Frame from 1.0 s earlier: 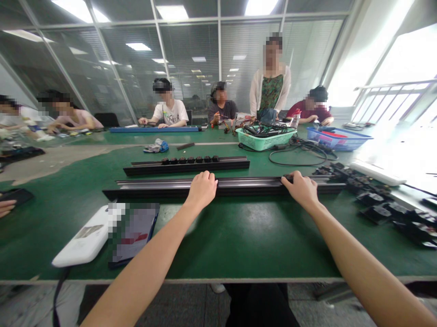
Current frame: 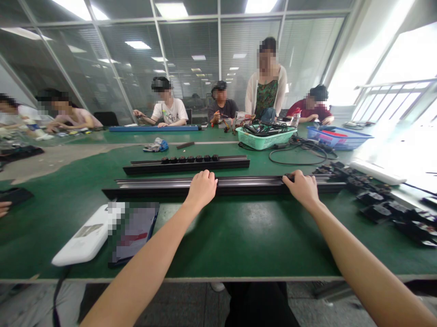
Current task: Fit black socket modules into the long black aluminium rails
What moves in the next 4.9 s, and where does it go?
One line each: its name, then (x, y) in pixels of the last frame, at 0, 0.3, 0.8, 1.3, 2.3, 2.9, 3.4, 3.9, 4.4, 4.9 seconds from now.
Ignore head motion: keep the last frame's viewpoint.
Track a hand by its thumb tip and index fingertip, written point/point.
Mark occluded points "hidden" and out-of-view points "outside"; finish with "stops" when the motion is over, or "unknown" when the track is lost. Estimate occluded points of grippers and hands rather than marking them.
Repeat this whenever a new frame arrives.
black socket module: (292, 177) (292, 177) (292, 178) (294, 177) (295, 177) (297, 177) (299, 177) (300, 176) stops
right hand: (284, 177)/(291, 178) (284, 177)/(291, 178) (285, 177)/(291, 178) (287, 177)/(294, 178) (289, 177)/(296, 179) (289, 177)/(297, 178) (292, 177)/(300, 177) (293, 177)/(301, 177) stops

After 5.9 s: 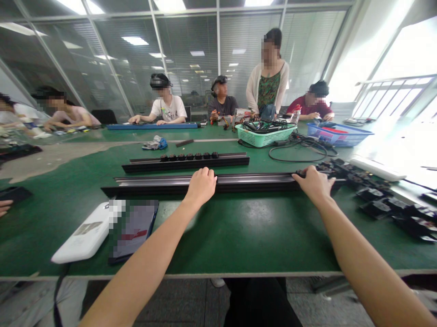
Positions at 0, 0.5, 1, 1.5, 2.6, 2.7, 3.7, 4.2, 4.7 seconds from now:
black socket module: (302, 174) (304, 174) (305, 174) (305, 174) (307, 174) (307, 174) (311, 174) stops
right hand: (295, 175)/(303, 174) (296, 174)/(305, 175) (299, 174)/(307, 175) (300, 174)/(308, 174) (301, 173)/(309, 174) (302, 173)/(310, 173) (306, 173)/(316, 172) (309, 174)/(316, 172) (310, 172)/(313, 172)

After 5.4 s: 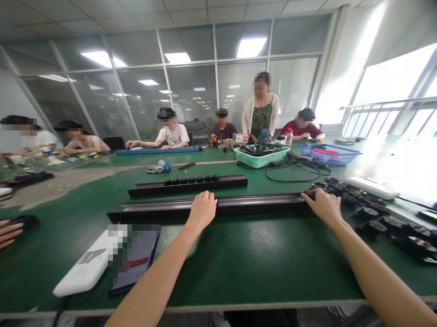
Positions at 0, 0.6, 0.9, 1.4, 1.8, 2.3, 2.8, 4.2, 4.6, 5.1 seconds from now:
right hand: (303, 193)/(312, 194) (305, 194)/(311, 194) (305, 194)/(312, 194) (307, 194)/(313, 193) (307, 194)/(314, 194) (309, 194)/(315, 193) (310, 194)/(317, 193) (308, 194)/(305, 191) (310, 194)/(308, 194) (312, 193)/(308, 193)

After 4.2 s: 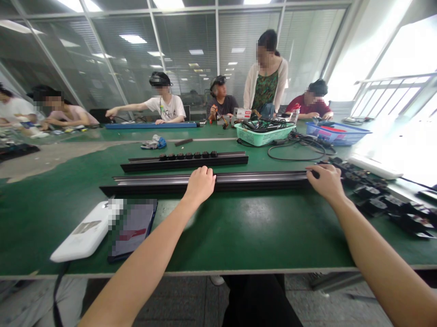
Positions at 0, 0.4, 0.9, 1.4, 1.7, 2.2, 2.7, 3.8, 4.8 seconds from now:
black socket module: (315, 174) (318, 173) (319, 174) (320, 171) (322, 171) (327, 172) (328, 173) (331, 172) (335, 172)
right hand: (309, 172)/(306, 169) (311, 172)/(309, 173) (314, 171)/(308, 172) (316, 171)/(316, 166) (316, 172)/(322, 167) (318, 172)/(329, 173) (321, 172)/(332, 172) (319, 173)/(329, 171) (326, 172)/(333, 170)

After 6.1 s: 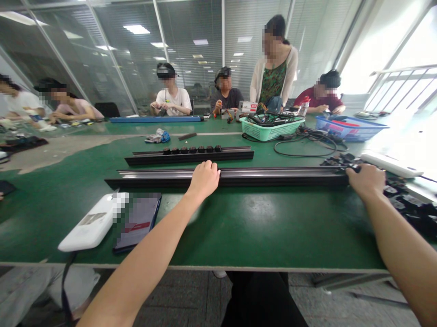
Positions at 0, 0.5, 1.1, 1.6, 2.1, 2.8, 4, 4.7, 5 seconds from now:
left hand: (219, 171)/(215, 171) (219, 171)/(215, 171) (219, 171)/(215, 171) (219, 172)/(216, 169) (217, 167)/(214, 169) (207, 171)/(206, 170) stops
right hand: (346, 169)/(355, 170) (353, 167)/(362, 168) (364, 171)/(369, 167) (283, 166)/(276, 163) (220, 174)/(221, 173) (212, 172)/(217, 172) (216, 171)/(221, 172) (219, 171)/(223, 171) (221, 171)/(225, 171)

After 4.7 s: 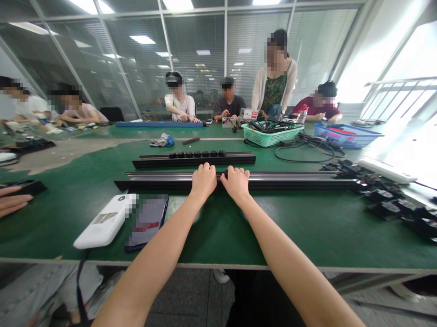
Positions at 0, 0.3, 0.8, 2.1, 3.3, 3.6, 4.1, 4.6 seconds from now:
black socket module: (225, 174) (226, 174) (228, 175) (232, 174) (233, 174) (233, 174) (236, 173) (237, 174)
right hand: (224, 174)/(228, 174) (226, 175)/(229, 175) (228, 174)/(232, 175) (231, 175)/(235, 174) (232, 174)/(237, 173) (232, 174)/(237, 173) (233, 174)/(239, 172) (236, 174)/(241, 171)

